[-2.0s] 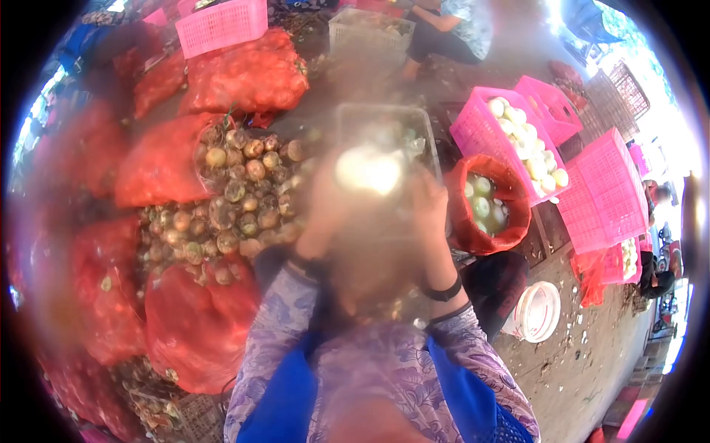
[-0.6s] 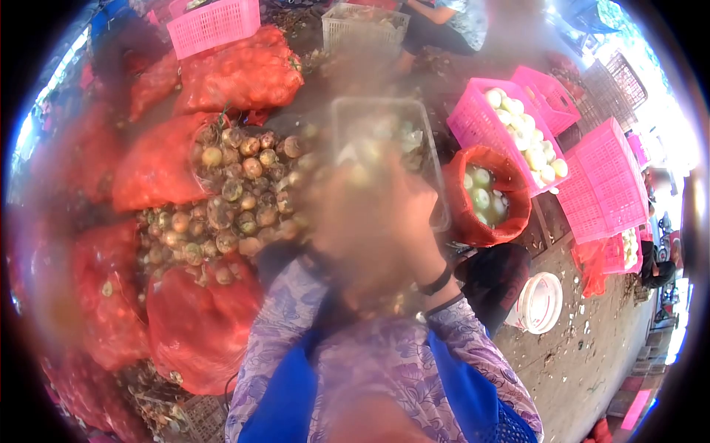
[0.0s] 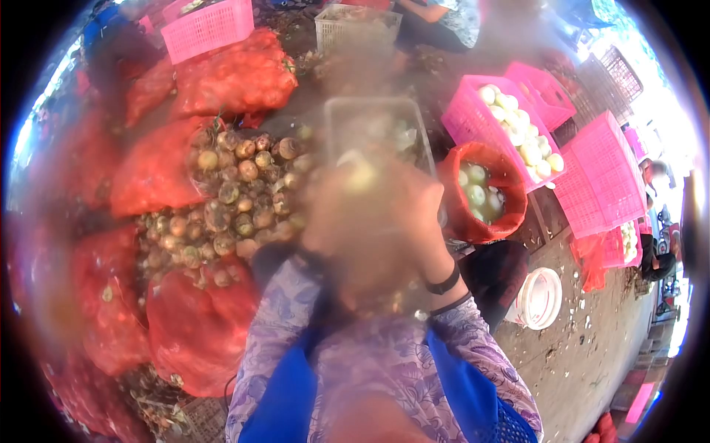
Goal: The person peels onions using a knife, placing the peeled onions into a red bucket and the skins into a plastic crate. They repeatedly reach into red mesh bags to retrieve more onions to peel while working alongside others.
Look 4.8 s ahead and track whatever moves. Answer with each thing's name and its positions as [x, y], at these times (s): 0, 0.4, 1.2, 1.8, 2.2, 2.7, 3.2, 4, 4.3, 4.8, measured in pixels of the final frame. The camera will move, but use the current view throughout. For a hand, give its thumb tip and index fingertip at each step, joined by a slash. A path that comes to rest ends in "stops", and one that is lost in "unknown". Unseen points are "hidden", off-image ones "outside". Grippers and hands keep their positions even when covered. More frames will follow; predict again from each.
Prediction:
peeled white onion: [356, 171] [370, 176] [369, 177] [345, 158] [460, 159] hidden hidden hidden hidden hidden
kitchen knife: hidden [419, 135] [401, 156] [418, 165] [424, 187] [429, 210] [438, 227] hidden hidden [474, 198]
left hand: [349, 163]/[366, 150] [357, 185]/[369, 148] [372, 187]/[364, 148] [310, 155]/[336, 140] [457, 156]/[460, 149] [257, 155]/[261, 139] [316, 245]/[314, 240] [327, 207]/[325, 201] [307, 174]/[306, 164] [458, 180]/[455, 187]
right hand: [389, 175]/[385, 148] [421, 147]/[421, 126] [411, 177]/[402, 146] [414, 178]/[415, 163] [421, 207]/[422, 196] [412, 216]/[414, 204] [432, 227]/[430, 227] [432, 256]/[436, 256] [405, 267]/[404, 270] [445, 225]/[446, 205]

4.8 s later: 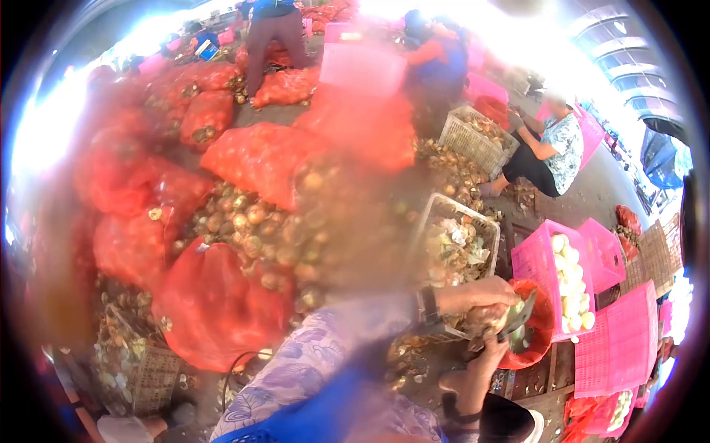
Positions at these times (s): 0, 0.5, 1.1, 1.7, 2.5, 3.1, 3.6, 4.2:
kitchen knife: [517, 318] [503, 266] [472, 285] [473, 294] [477, 294] [500, 280] [521, 265] [493, 287]
brown-skinned onion: [488, 316] [457, 269] [447, 257] [457, 264] [466, 264] [461, 265] [462, 259] [457, 237]
left hand: [512, 299]/[508, 304] [464, 260]/[478, 260] [445, 227]/[452, 231] [451, 237]/[458, 241] [466, 243]/[474, 245] [461, 235]/[470, 238] [467, 249]/[473, 239] [449, 218]/[459, 220]
right hand: [488, 329]/[493, 316] [487, 282]/[490, 275] [470, 302]/[472, 291] [462, 316]/[459, 305] [462, 314]/[465, 296] [457, 286]/[463, 275] [492, 269]/[497, 265] [473, 286]/[480, 277]

